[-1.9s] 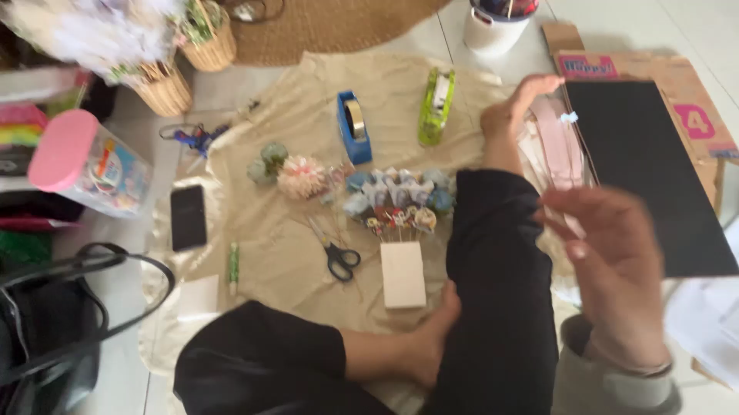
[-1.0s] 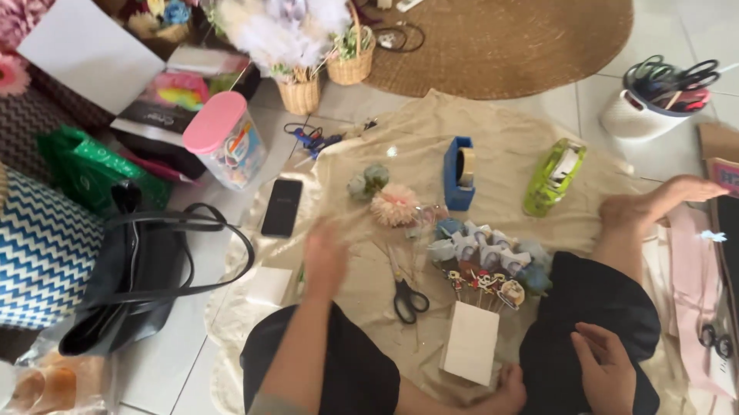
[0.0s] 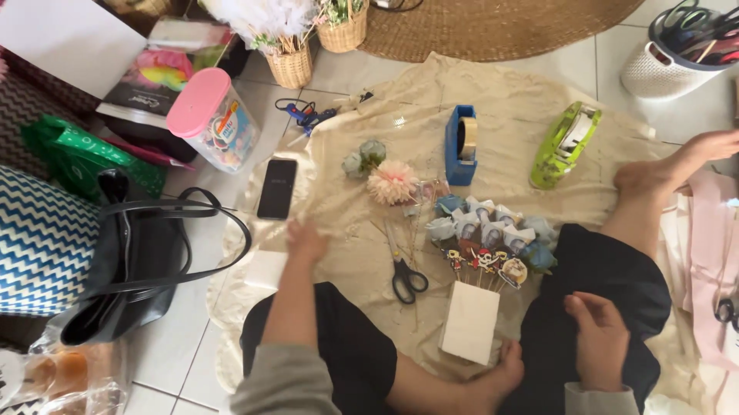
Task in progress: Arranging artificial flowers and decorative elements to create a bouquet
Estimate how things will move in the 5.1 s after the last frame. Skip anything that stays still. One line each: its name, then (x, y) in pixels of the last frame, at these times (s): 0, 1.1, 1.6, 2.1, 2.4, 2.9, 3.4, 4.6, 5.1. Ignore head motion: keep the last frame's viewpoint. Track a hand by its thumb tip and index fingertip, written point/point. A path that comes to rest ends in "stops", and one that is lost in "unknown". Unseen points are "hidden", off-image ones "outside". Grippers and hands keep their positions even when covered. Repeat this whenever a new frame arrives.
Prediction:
bouquet of blue roses and folded banknotes on a white foam block: (485, 262) (501, 258) (512, 248) (507, 253) (480, 253) (481, 256) (495, 247) (488, 248) (495, 244)
left hand: (326, 236)/(307, 218) (477, 322)/(459, 300) (482, 328)/(465, 281) (440, 281)/(445, 267) (427, 289)/(432, 274) (433, 294)/(437, 280) (444, 283)/(447, 276) (473, 311)/(461, 290) (438, 289)/(435, 283)
right hand: (574, 304)/(575, 297) (490, 319)/(514, 301) (489, 323)/(519, 292) (472, 332)/(498, 308) (462, 336)/(485, 307) (461, 343)/(484, 309) (468, 330)/(490, 304) (467, 332)/(489, 302) (469, 328)/(496, 299)

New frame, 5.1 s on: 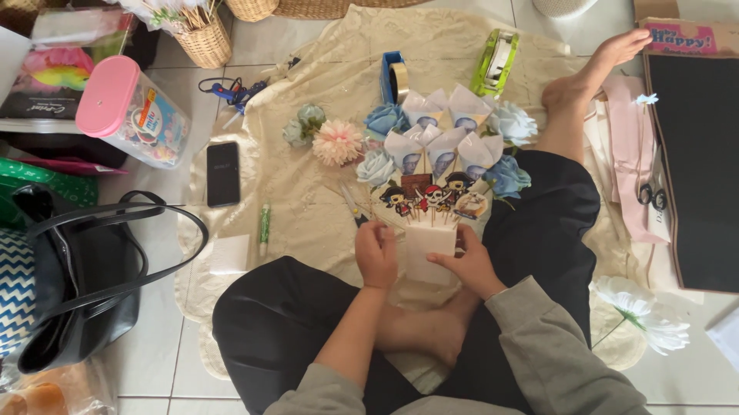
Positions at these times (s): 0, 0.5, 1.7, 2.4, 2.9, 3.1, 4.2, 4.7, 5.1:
bouquet of blue roses and folded banknotes on a white foam block: (439, 180) (430, 180) (439, 185) (433, 185) (435, 182) (437, 181) (468, 171) (460, 166) (457, 164)
left hand: (390, 229)/(387, 225) (429, 203)/(417, 193) (347, 214)/(343, 212) (329, 214)/(327, 212) (374, 222)/(372, 216) (379, 225)/(377, 222) (384, 248)/(385, 239) stops

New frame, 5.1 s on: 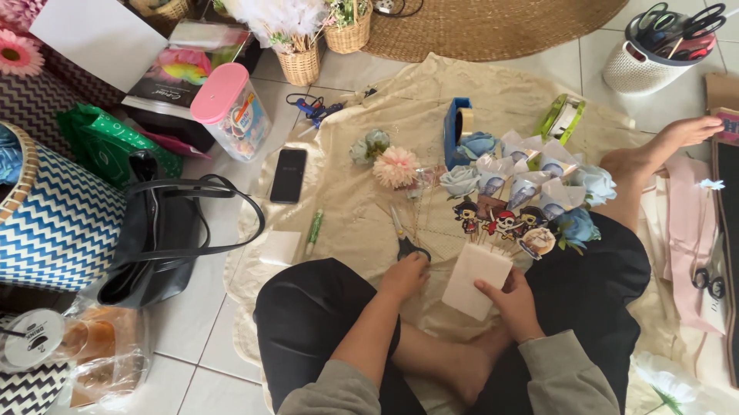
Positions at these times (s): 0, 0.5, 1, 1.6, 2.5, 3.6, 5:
bouquet of blue roses and folded banknotes on a white foam block: (514, 207) (514, 206) (508, 208) (518, 204) (436, 168) (361, 140) (700, 292)
wicker basket of small flowers and greenery: (346, 24) (346, 24) (346, 24) (346, 24) hidden (629, 116) (514, 214)
left hand: (427, 276)/(427, 268) (429, 274)/(429, 267) (429, 276)/(429, 268) (463, 265)/(464, 246) (475, 263)/(453, 251) (388, 226)/(373, 215) (503, 240)/(502, 238)
right hand: (476, 285)/(497, 266) (474, 286)/(496, 266) (470, 288)/(492, 267) (488, 293)/(501, 267) (509, 148)/(513, 127) (645, 164)/(673, 117) (582, 366)/(604, 338)

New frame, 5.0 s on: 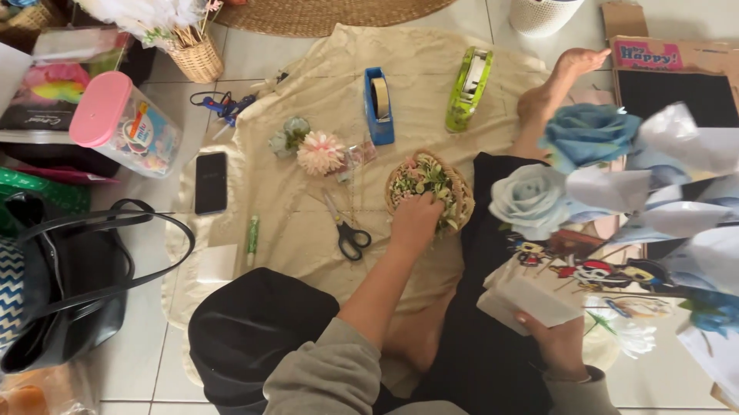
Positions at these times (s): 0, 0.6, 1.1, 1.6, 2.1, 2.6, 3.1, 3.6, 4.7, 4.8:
bouquet of blue roses and folded banknotes on a white foam block: (612, 231) (610, 228) (527, 203) (511, 211) (485, 217) (459, 228) stops
bunch of light green artificial sprigs: hidden hidden (434, 232) (424, 244) (339, 198) (333, 196) (337, 193) (334, 193) (315, 205) (312, 205)
left hand: (436, 212)/(435, 209) (423, 186)/(420, 183) (424, 253)/(428, 245) (420, 270)/(425, 262) (358, 227)/(347, 205) (362, 226)/(351, 207) (362, 229)/(357, 210) (360, 232)/(349, 208) (342, 226)/(323, 211) (341, 224)/(322, 213)
right hand: (520, 318)/(538, 287) (513, 310)/(539, 280) (466, 326)/(473, 271) (459, 333)/(460, 281) (440, 324)/(452, 276) (432, 334)/(442, 281) stops

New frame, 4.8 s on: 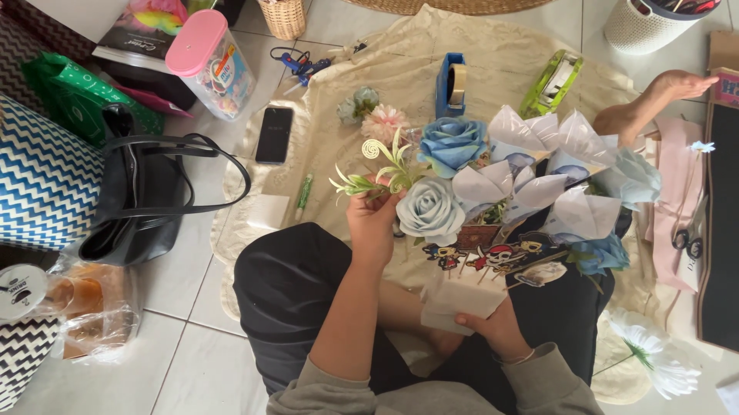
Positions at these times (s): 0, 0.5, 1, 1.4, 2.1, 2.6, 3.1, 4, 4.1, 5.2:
bouquet of blue roses and folded banknotes on a white foam block: (513, 219) (510, 219) (521, 211) (508, 188) (393, 136) (365, 156) stops
bunch of light green artificial sprigs: (376, 173) (362, 185) (352, 172) (334, 177) (292, 201) (293, 196) (303, 191) (304, 192) (305, 192) (450, 246)
left hand: (401, 197)/(385, 183) (403, 192)/(389, 159) (385, 190)/(378, 178) (364, 193)/(354, 185) (312, 195)/(312, 199) (315, 191)/(313, 198) (328, 189)/(323, 194) (327, 190)/(322, 196) (329, 192)/(325, 196) (471, 276)/(468, 265)
right hand: (460, 322)/(476, 277) (460, 323)/(476, 276) (463, 315)/(479, 275) (459, 290)/(479, 253) (385, 235)/(414, 194) (394, 212)/(417, 194) (509, 181)/(515, 172) (530, 170)/(532, 162) (563, 153)/(569, 154) (485, 250)/(489, 247)

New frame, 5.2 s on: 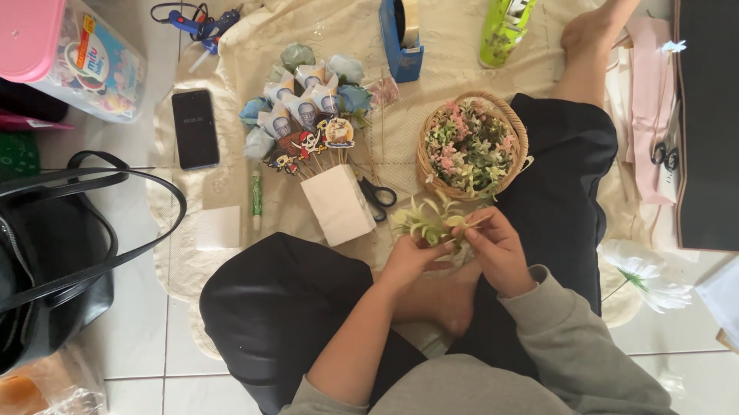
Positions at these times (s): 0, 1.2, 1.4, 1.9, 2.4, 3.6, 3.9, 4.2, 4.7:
bunch of light green artificial sprigs: (425, 222) (402, 194) (404, 199) (399, 199) (388, 197) (408, 208) (405, 200) (394, 203) (395, 196)
small dark green sprig: (456, 228) (456, 228) (456, 228) (456, 228) (456, 228) (456, 228) (456, 228) (463, 196) (476, 131)
left hand: (450, 248)/(443, 232) (407, 213)/(403, 207) (414, 216)/(409, 207) (414, 219)/(405, 206) (406, 216)/(399, 202) (431, 223)/(416, 213) (426, 219)/(415, 210) (421, 219)/(409, 205) (408, 212)/(401, 202)
right hand: (468, 229)/(471, 225) (483, 165)/(503, 157) (490, 194)/(492, 182) (443, 240)/(444, 234) (463, 222)/(459, 210) (438, 220)/(438, 211) (470, 217)/(461, 204) (458, 227)/(453, 228) (487, 144)/(481, 146)

